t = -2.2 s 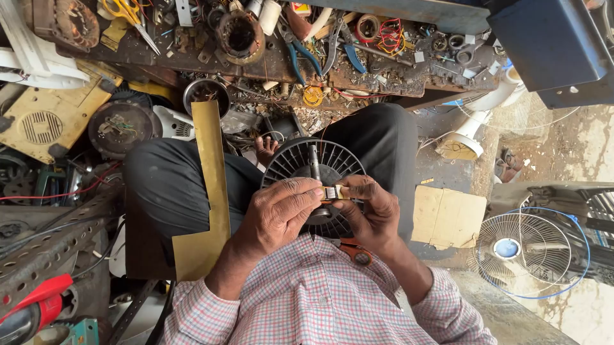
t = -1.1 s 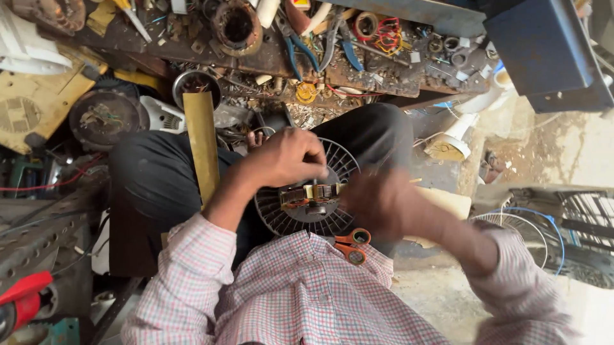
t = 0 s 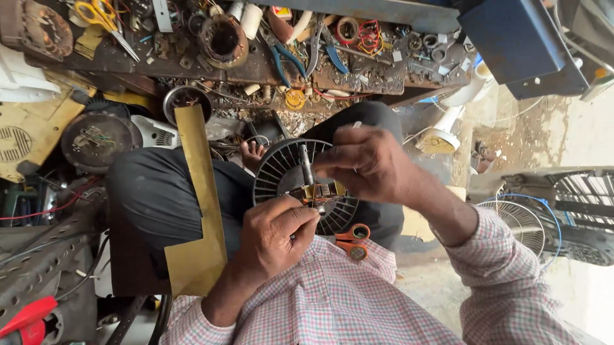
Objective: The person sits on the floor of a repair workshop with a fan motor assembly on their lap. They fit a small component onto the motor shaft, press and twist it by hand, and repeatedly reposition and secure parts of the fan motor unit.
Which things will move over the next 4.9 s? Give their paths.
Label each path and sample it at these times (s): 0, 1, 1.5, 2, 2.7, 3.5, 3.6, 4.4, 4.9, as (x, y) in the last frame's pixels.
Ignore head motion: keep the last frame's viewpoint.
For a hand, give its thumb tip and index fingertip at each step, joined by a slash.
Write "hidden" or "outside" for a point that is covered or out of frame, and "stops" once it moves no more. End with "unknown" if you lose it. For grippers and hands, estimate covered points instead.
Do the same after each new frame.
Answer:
left hand: (317, 217)/(313, 211) (308, 204)/(286, 166) (307, 200)/(299, 196) (317, 214)/(314, 208) (312, 222)/(309, 218) (332, 186)/(314, 153) (344, 225)/(341, 207) (323, 212)/(323, 209) (338, 163)/(332, 156)
right hand: (332, 176)/(326, 170) (362, 191)/(359, 184) (324, 161)/(319, 159) (331, 226)/(338, 219) (320, 178)/(312, 171) (349, 142)/(345, 137) (355, 153)/(357, 146) (345, 225)/(342, 217) (347, 231)/(348, 224)

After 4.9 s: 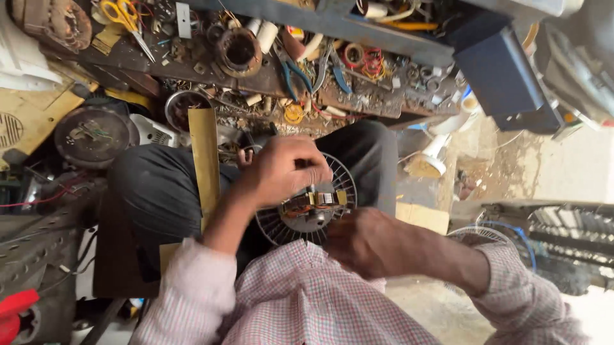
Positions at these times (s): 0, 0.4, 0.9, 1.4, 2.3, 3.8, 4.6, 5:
left hand: (338, 176)/(332, 169) (330, 169)/(321, 169) (334, 147)/(344, 148) (317, 175)/(317, 172) (308, 228)/(306, 230) (332, 178)/(325, 169) (315, 175)/(316, 171) (340, 174)/(328, 165)
right hand: (341, 242)/(343, 235) (344, 153)/(340, 149) (368, 162)/(364, 160) (348, 277)/(354, 275) (333, 206)/(319, 199) (351, 170)/(349, 170) (343, 246)/(353, 237) (357, 166)/(355, 164)

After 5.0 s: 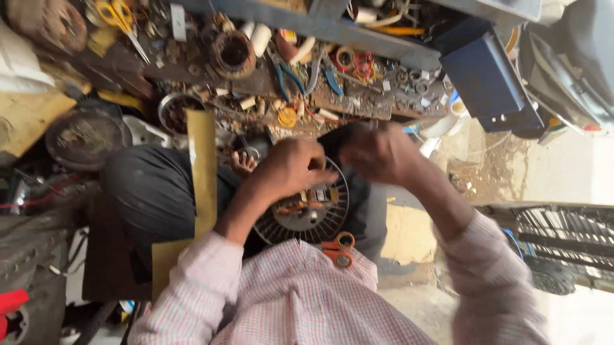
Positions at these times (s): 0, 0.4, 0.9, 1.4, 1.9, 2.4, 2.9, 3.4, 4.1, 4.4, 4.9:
left hand: (332, 175)/(321, 166) (304, 221)/(301, 218) (318, 217)/(321, 210) (326, 180)/(320, 174) (323, 190)/(316, 179) (323, 173)/(313, 170) (303, 208)/(294, 206) (307, 232)/(309, 226) (310, 205)/(312, 199) (304, 194)/(305, 189) (299, 185)/(310, 180)
right hand: (350, 167)/(347, 165) (315, 178)/(309, 174) (328, 223)/(314, 214) (335, 247)/(338, 240) (347, 201)/(345, 194) (336, 161)/(334, 157) (317, 168)/(318, 164) (319, 208)/(312, 209) (300, 157)/(301, 152) (294, 151)/(296, 148) (292, 144)/(293, 139)

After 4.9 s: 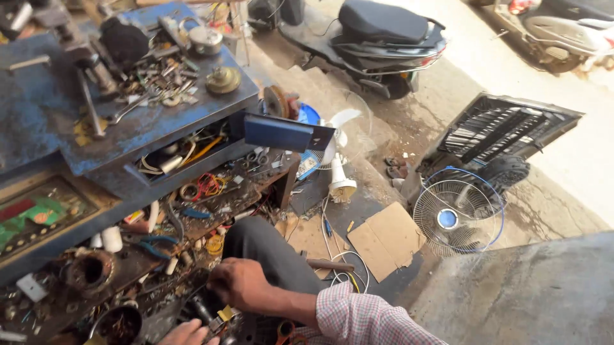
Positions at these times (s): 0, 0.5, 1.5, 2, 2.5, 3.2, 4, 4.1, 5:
left hand: (233, 311)/(236, 300) (238, 295)/(231, 300) (235, 287)/(234, 286) (258, 287)/(251, 282) (242, 287)/(235, 291) (258, 281)/(243, 280) (246, 309)/(239, 305) (258, 339)/(252, 333) (259, 291)/(249, 289)
right hand: (207, 282)/(205, 277) (243, 264)/(238, 261) (301, 338)/(304, 325) (284, 274)/(278, 270) (260, 247)/(253, 247) (277, 268)/(272, 266) (278, 331)/(270, 334) (251, 304)/(238, 305) (281, 275)/(273, 279)

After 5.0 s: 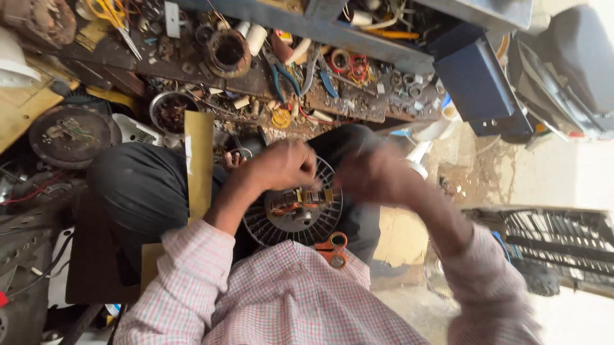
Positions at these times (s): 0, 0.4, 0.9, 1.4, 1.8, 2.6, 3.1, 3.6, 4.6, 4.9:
left hand: (317, 190)/(309, 181) (297, 200)/(290, 201) (305, 221)/(301, 219) (309, 175)/(305, 173) (327, 174)/(318, 166) (320, 178)/(312, 175) (321, 176)/(313, 168) (327, 172)/(313, 164) (303, 229)/(301, 223) (302, 226)/(302, 198)
right hand: (344, 194)/(336, 191) (316, 161)/(312, 156) (323, 205)/(314, 195) (334, 254)/(323, 243) (347, 165)/(341, 156) (329, 243)/(322, 238) (339, 228)/(333, 222) (342, 165)/(339, 164) (311, 176)/(302, 169) (342, 175)/(339, 174)

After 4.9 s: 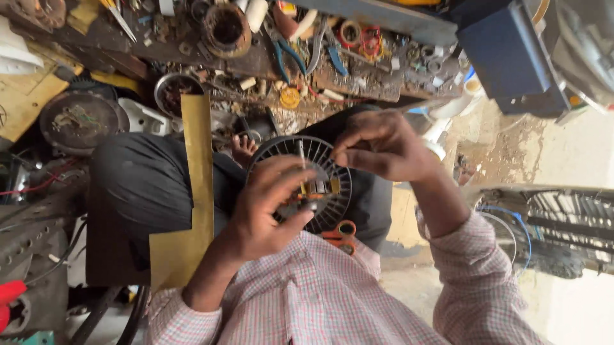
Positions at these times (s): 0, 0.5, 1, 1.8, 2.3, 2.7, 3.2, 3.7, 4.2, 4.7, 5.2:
fan motor stator with shaft: (310, 189) (310, 189) (310, 189) (310, 189) (310, 189) (306, 190) (309, 209) (310, 182) (305, 196) (310, 197) (311, 194)
left hand: (309, 215)/(308, 187) (314, 145)/(315, 143) (314, 174)/(311, 165) (309, 166)/(313, 163) (313, 215)/(308, 210) (301, 217)/(282, 166) (282, 198)/(261, 147) (294, 199)/(280, 150) (293, 224)/(282, 175) (305, 220)/(307, 188) (307, 210)/(309, 197)
right hand: (352, 160)/(348, 159) (349, 182)/(346, 178) (352, 204)/(346, 196) (337, 218)/(334, 212) (321, 188)/(318, 181) (350, 154)/(353, 131) (323, 199)/(315, 193) (318, 202)/(318, 183) (311, 218)/(313, 194) (319, 226)/(327, 196) (326, 209)/(332, 202)

